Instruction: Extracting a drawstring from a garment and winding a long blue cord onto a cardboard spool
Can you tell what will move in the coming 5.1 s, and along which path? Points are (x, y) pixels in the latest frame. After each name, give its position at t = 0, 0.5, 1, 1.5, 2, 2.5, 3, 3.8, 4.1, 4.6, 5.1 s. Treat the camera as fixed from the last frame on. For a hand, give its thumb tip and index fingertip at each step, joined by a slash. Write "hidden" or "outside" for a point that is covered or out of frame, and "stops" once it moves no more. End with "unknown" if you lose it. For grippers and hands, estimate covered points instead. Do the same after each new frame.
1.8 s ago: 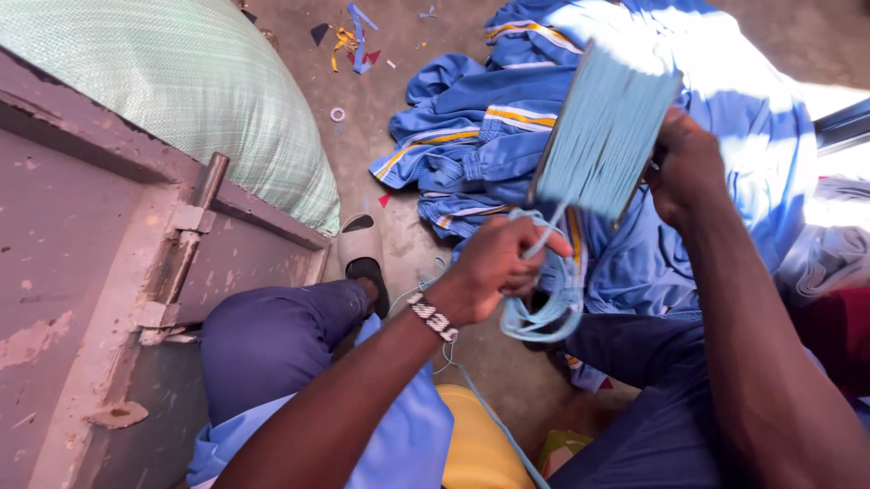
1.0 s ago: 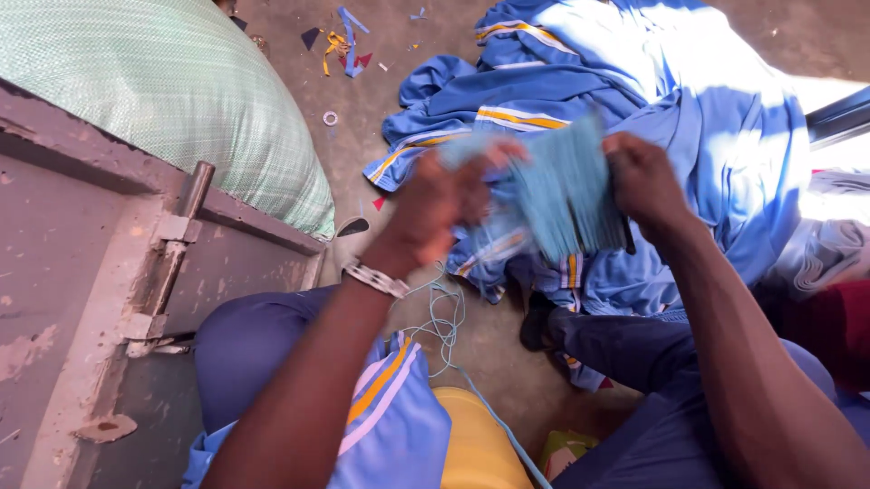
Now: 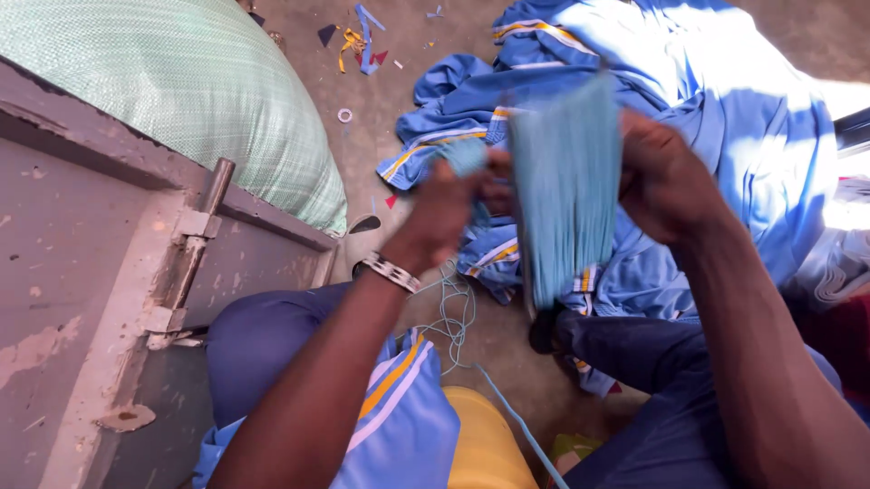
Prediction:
flat spool of blue cord: (564, 190) (569, 217) (618, 122) (590, 142) (551, 249) (575, 236) (615, 160) (565, 241) (629, 117) (538, 285) (593, 221)
loose bundle of blue cord: (465, 166) (413, 123) (543, 263) (496, 201) (390, 129) (431, 114) (549, 237) (397, 119) (523, 224) (383, 136) (454, 150)
left hand: (509, 175)/(525, 174) (440, 106)/(464, 88) (535, 243)/(570, 250) (520, 199)/(540, 200) (431, 144)/(455, 115) (446, 111)/(468, 91) (523, 212)/(551, 210) (421, 97)/(448, 75) (547, 243)/(564, 255) (425, 124)/(446, 100) (461, 131)/(489, 127)
right hand: (609, 136)/(604, 158) (603, 171)/(601, 189) (628, 131)/(625, 148) (612, 121)/(612, 146) (587, 182)/(590, 204) (603, 180)/(601, 199) (624, 153)/(616, 165) (584, 182)/(589, 207) (634, 132)/(636, 156) (553, 222)/(561, 240) (622, 174)/(620, 189)

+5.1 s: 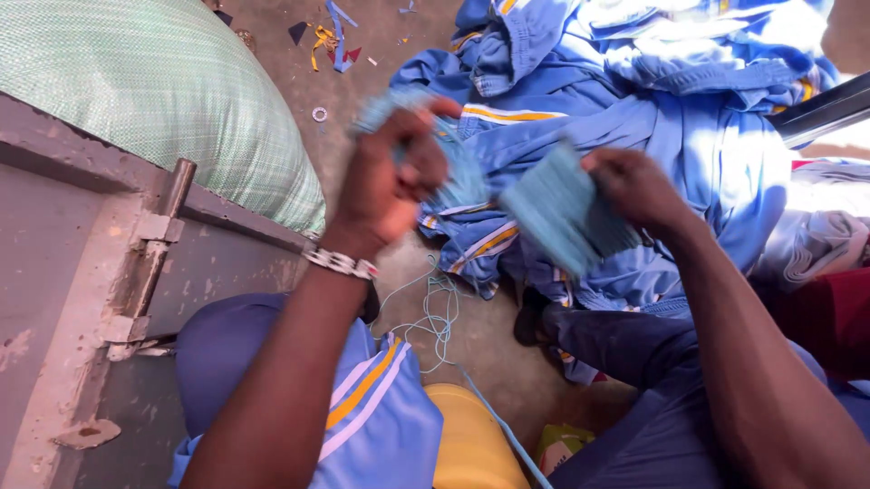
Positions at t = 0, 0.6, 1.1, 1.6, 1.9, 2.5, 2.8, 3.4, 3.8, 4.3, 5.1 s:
flat spool of blue cord: (568, 211) (573, 180) (598, 113) (566, 143) (566, 193) (582, 171) (554, 196) (557, 216) (583, 176) (573, 258) (550, 260)
loose bundle of blue cord: (424, 143) (497, 214) (540, 259) (478, 201) (468, 160) (492, 203) (440, 164) (399, 152) (481, 195) (217, 99) (362, 120)
left hand: (430, 122)/(458, 118) (497, 203)/(523, 200) (526, 252)/(565, 248) (480, 237)/(496, 236) (471, 147)/(502, 145) (478, 169)/(514, 187) (461, 211)/(497, 192) (454, 157)/(475, 139) (465, 180)/(502, 169) (223, 72)/(207, 20) (397, 106)/(425, 86)
right hand: (595, 164)/(594, 178) (610, 149)/(604, 157) (620, 105)/(619, 113) (608, 108)/(596, 118) (605, 156)/(590, 165) (614, 135)/(612, 148) (596, 141)/(596, 164) (596, 152)/(594, 178) (622, 130)/(619, 148) (567, 205)/(569, 219) (562, 201)/(577, 224)

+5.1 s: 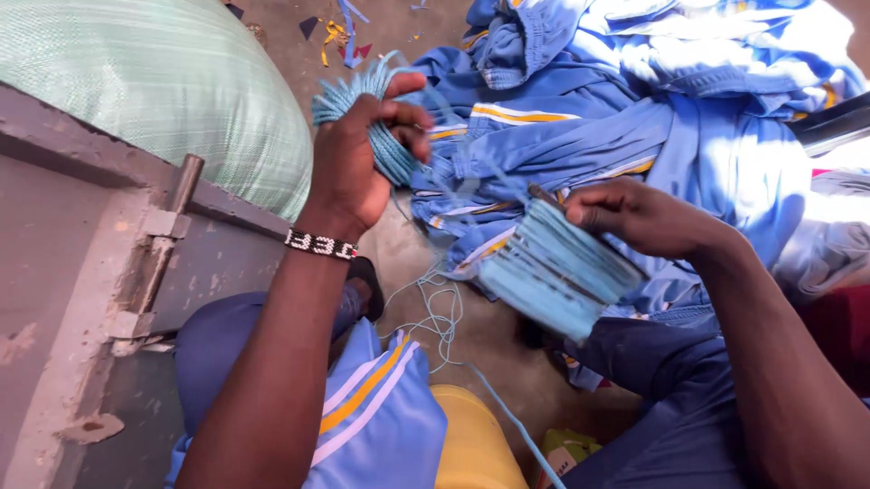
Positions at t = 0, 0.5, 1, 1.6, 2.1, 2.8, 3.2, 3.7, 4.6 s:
flat spool of blue cord: (560, 268) (609, 165) (549, 177) (574, 207) (636, 119) (529, 115) (580, 188) (587, 110) (611, 208)
loose bundle of blue cord: (374, 122) (521, 226) (404, 144) (318, 125) (384, 138) (516, 252) (454, 145) (556, 259) (537, 237)
left hand: (410, 108)/(438, 88) (521, 212)/(555, 222) (434, 147)/(456, 138) (342, 104)/(340, 94) (414, 140)/(437, 138) (527, 242)/(540, 235) (470, 138)/(499, 114) (564, 259)/(589, 262) (539, 205)/(576, 203)
right hand: (574, 208)/(589, 231) (651, 142)/(634, 135) (597, 134)/(591, 149) (609, 158)/(598, 171) (684, 113)/(676, 128) (608, 122)/(594, 122) (606, 160)/(611, 166) (644, 117)/(649, 130) (615, 172)/(609, 172)

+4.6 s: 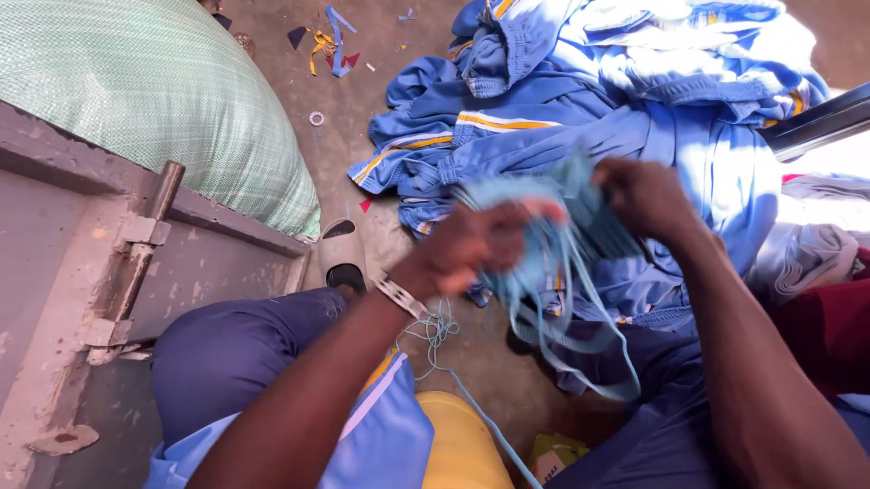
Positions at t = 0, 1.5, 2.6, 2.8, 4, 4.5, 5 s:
flat spool of blue cord: (594, 211) (563, 284) (582, 133) (573, 182) (566, 168) (536, 293) (567, 237)
loose bundle of blue cord: (519, 238) (385, 122) (548, 278) (472, 199) (495, 225) (388, 135) (458, 175)
left hand: (520, 207)/(556, 205) (424, 111)/(446, 102) (550, 276)/(580, 272) (480, 190)/(514, 184) (517, 272)/(544, 260) (440, 158)/(457, 120) (475, 157)/(495, 166)
right hand: (597, 175)/(591, 176) (561, 233)/(581, 248) (629, 123)/(630, 134) (616, 146)/(614, 161) (610, 135)/(621, 152) (554, 222)/(566, 239) (576, 185)/(587, 207)

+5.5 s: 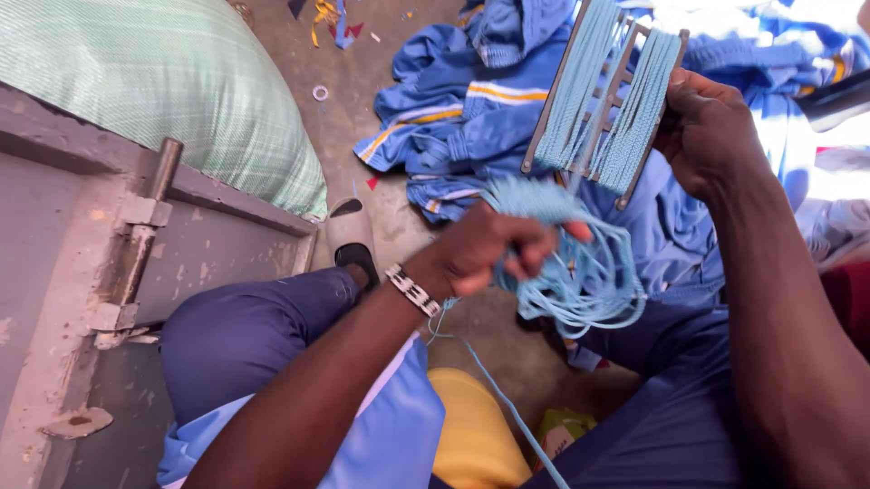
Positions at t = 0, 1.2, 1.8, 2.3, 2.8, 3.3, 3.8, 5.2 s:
flat spool of blue cord: (608, 98) (583, 410) (505, 363) stops
loose bundle of blue cord: (564, 255) (494, 283) (478, 310) stops
thin metal threading needle: hidden hidden hidden hidden (473, 243) (509, 262) (500, 283) hidden
left hand: (543, 235)/(578, 237) (505, 295)/(492, 281) (451, 268)/(449, 247) (481, 293)/(492, 284) (479, 253)/(484, 249) (509, 288)/(502, 282) (512, 290)/(506, 286) (503, 283)/(502, 272)
right hand: (654, 91)/(638, 80) (552, 350)/(551, 347) unknown

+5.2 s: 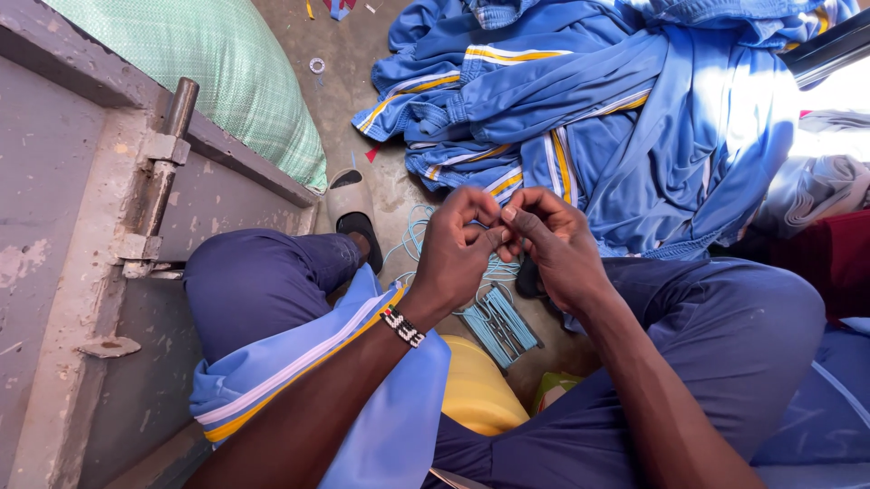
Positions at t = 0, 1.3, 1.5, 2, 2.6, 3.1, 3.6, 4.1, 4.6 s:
blue garment with yellow and white stripes: (367, 401) (367, 401) (367, 401) (397, 398) (655, 185) (490, 274) (492, 319) (524, 349) (497, 323)
thin metal threading needle: hidden (481, 240) (493, 227) (535, 182) hidden hidden (589, 215) (577, 205) (627, 210)
left hand: (506, 226)/(504, 215) (494, 246)/(500, 237) (504, 240)/(517, 227) (291, 407)/(325, 387) (666, 424)/(671, 371) (445, 286)/(433, 252) (371, 313)/(378, 308) (514, 380)/(530, 294) (374, 288)/(380, 279)
right hand: (505, 212)/(506, 214) (604, 182)/(610, 174) (509, 236)/(509, 219) (580, 228)/(573, 250) (646, 267)/(632, 224) (608, 334)/(664, 299) (593, 274)/(650, 279) (575, 273)/(644, 280) (630, 268)/(690, 281)

